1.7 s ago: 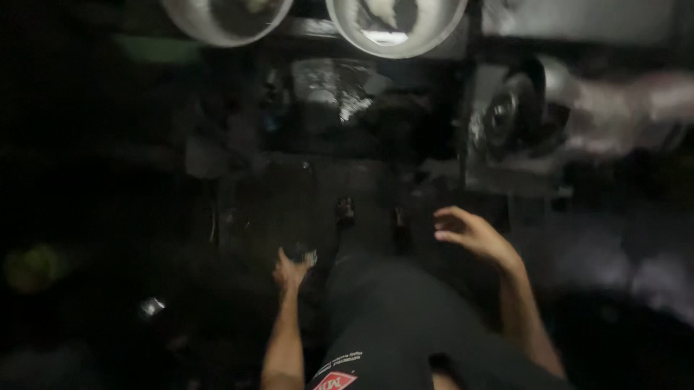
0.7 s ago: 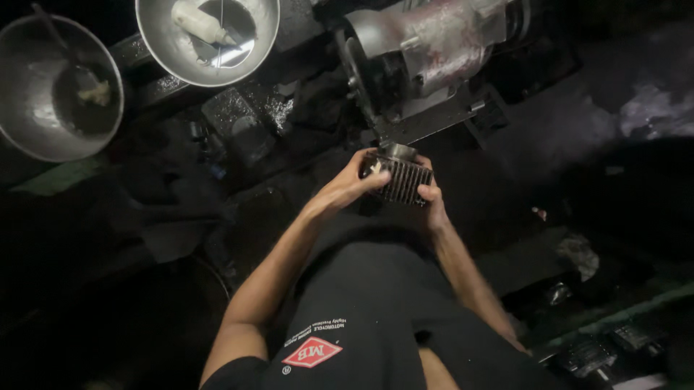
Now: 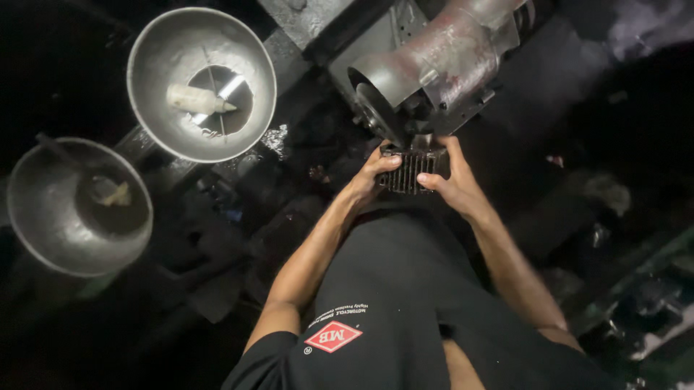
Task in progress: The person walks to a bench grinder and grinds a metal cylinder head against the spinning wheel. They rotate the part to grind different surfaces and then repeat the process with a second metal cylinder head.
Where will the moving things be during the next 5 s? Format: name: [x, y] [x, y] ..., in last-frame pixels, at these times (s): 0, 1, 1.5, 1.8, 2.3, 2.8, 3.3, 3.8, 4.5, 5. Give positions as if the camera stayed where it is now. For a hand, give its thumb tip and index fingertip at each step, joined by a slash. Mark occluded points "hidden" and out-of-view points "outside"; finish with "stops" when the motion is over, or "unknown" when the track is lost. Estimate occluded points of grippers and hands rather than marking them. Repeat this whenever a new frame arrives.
finned metal engine cylinder: [413, 168] [392, 168] [391, 160] [380, 163] [415, 202] [410, 174] [394, 173] [401, 163] [386, 160] [411, 191]
left hand: [395, 158]/[405, 146] [380, 148]/[405, 155] [379, 140]/[406, 147] [364, 146]/[395, 146] [397, 178]/[398, 167] [396, 160]/[400, 147] [380, 154]/[401, 151] [385, 143]/[415, 154] [372, 140]/[403, 146] [384, 168]/[399, 165]
right hand: [421, 179]/[429, 138] [375, 177]/[419, 152] [371, 167]/[417, 141] [366, 172]/[409, 150] [458, 177]/[415, 171] [425, 163]/[423, 142] [393, 167]/[408, 148] [385, 162]/[425, 139] [370, 157]/[401, 137] [460, 172]/[408, 163]

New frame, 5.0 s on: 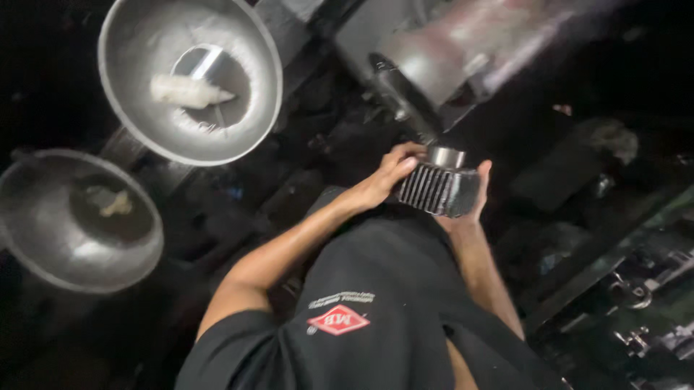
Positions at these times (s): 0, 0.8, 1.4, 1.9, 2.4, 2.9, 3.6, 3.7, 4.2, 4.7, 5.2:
finned metal engine cylinder: [439, 186] [437, 158] [430, 155] [434, 155] [406, 167] [429, 192] [422, 172] [425, 169] [417, 161] [412, 147] [420, 202]
left hand: [410, 165]/[421, 154] [420, 146]/[428, 122] [406, 132]/[438, 137] [409, 131]/[443, 144] [384, 144]/[415, 143] [434, 189]/[412, 161] [411, 155]/[421, 136] [407, 152]/[421, 136] [396, 133]/[419, 139] [386, 118]/[418, 126] [389, 172]/[417, 165]
right hand: [494, 165]/[435, 155] [453, 160]/[471, 126] [431, 160]/[474, 137] [424, 167]/[479, 148] [411, 174]/[456, 152] [462, 177]/[439, 155] [449, 151]/[442, 137] [452, 155]/[448, 141] [413, 167]/[437, 137] [404, 157]/[419, 135] [465, 179]/[429, 156]

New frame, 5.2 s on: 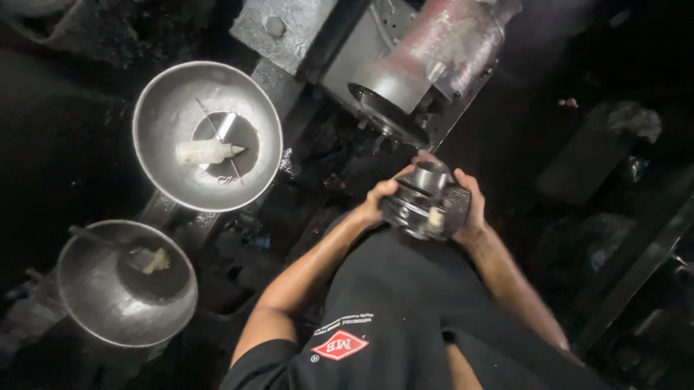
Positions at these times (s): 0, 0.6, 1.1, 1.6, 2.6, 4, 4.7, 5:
finned metal engine cylinder: [427, 204] [430, 169] [418, 169] [400, 156] [462, 190] [425, 168] [465, 192] [433, 181]
left hand: [391, 181]/[419, 170] [415, 168]/[411, 149] [394, 166]/[414, 152] [379, 152]/[409, 143] [439, 199]/[430, 161] [436, 179]/[392, 155] [440, 191]/[441, 167] [442, 196]/[398, 160]
right hand: [464, 171]/[427, 159] [442, 164]/[436, 136] [415, 172]/[444, 129] [397, 160]/[410, 131] [493, 155]/[450, 159] [460, 142]/[433, 137] [491, 152]/[456, 166] [461, 155]/[437, 151]

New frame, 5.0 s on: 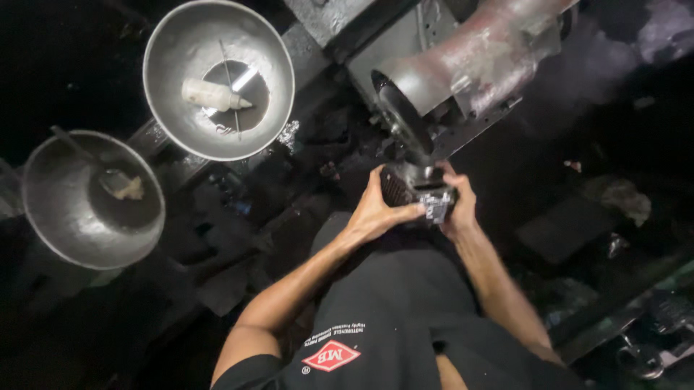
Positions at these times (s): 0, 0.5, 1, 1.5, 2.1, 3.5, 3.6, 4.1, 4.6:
finned metal engine cylinder: [418, 192] [430, 201] [414, 196] [424, 190] [407, 190] [418, 187] [426, 198] [451, 203] [430, 171]
left hand: [421, 207]/[390, 161] [402, 188]/[434, 175] [422, 214]/[390, 164] [398, 179]/[422, 175] [414, 196]/[387, 166] [399, 173]/[424, 175] [395, 177]/[435, 179] [435, 216]/[443, 167] [411, 180]/[426, 167]
right hand: [451, 176]/[430, 165] [485, 187]/[478, 168] [440, 178]/[423, 162] [471, 187]/[454, 169] [434, 170]/[417, 163] [467, 181]/[454, 171] [482, 210]/[470, 182] [503, 200]/[471, 181] [474, 158]/[456, 154]

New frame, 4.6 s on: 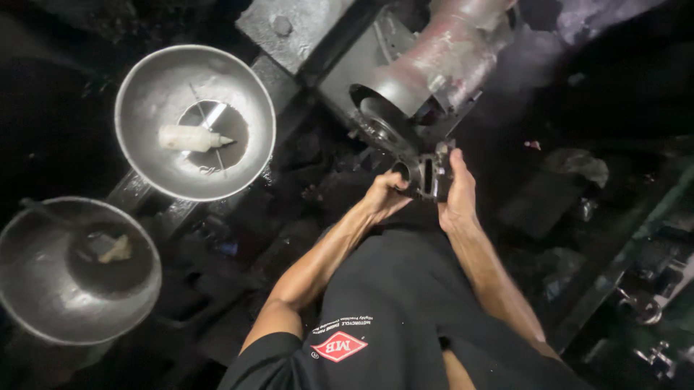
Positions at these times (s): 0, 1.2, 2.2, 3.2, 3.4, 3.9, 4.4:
finned metal engine cylinder: [422, 173] [416, 171] [425, 200] [427, 190] [439, 175] [406, 168] [434, 171]
left hand: [405, 186]/[416, 171] [399, 180]/[403, 172] [407, 213]/[406, 175] [413, 202]/[417, 170] [424, 188]/[431, 170] [397, 179]/[401, 171] [426, 184]/[422, 163]
right hand: [460, 153]/[442, 153] [450, 150]/[433, 151] [455, 172]/[437, 173] [455, 158]/[434, 166] [476, 157]/[457, 150] [435, 148]/[420, 146] [467, 148]/[446, 148]

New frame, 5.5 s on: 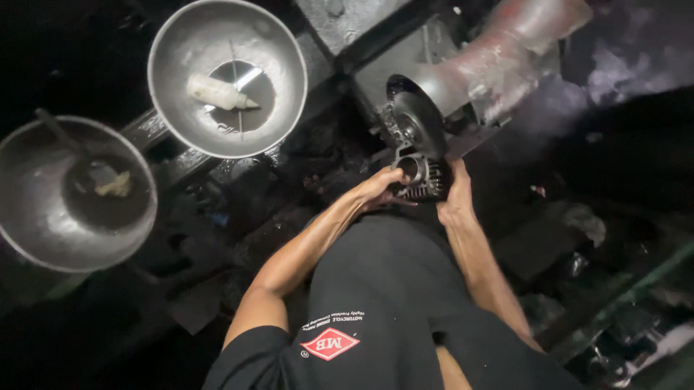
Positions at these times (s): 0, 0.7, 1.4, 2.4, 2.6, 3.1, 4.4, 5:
finned metal engine cylinder: [421, 173] [449, 183] [445, 193] [439, 196] [458, 190] [426, 174] [457, 197] [436, 177]
left hand: [406, 179]/[418, 174] [428, 186]/[438, 179] [423, 194]/[435, 179] [416, 199]/[430, 175] [428, 191]/[444, 180] [409, 179]/[421, 179] [426, 201]/[445, 183] [418, 189]/[432, 165]
right hand: [453, 158]/[437, 157] [488, 160]/[468, 160] [477, 158]/[454, 167] [478, 171]/[464, 164] [513, 169]/[476, 163] [464, 145]/[443, 143] [510, 175]/[470, 180] [475, 158]/[451, 155]

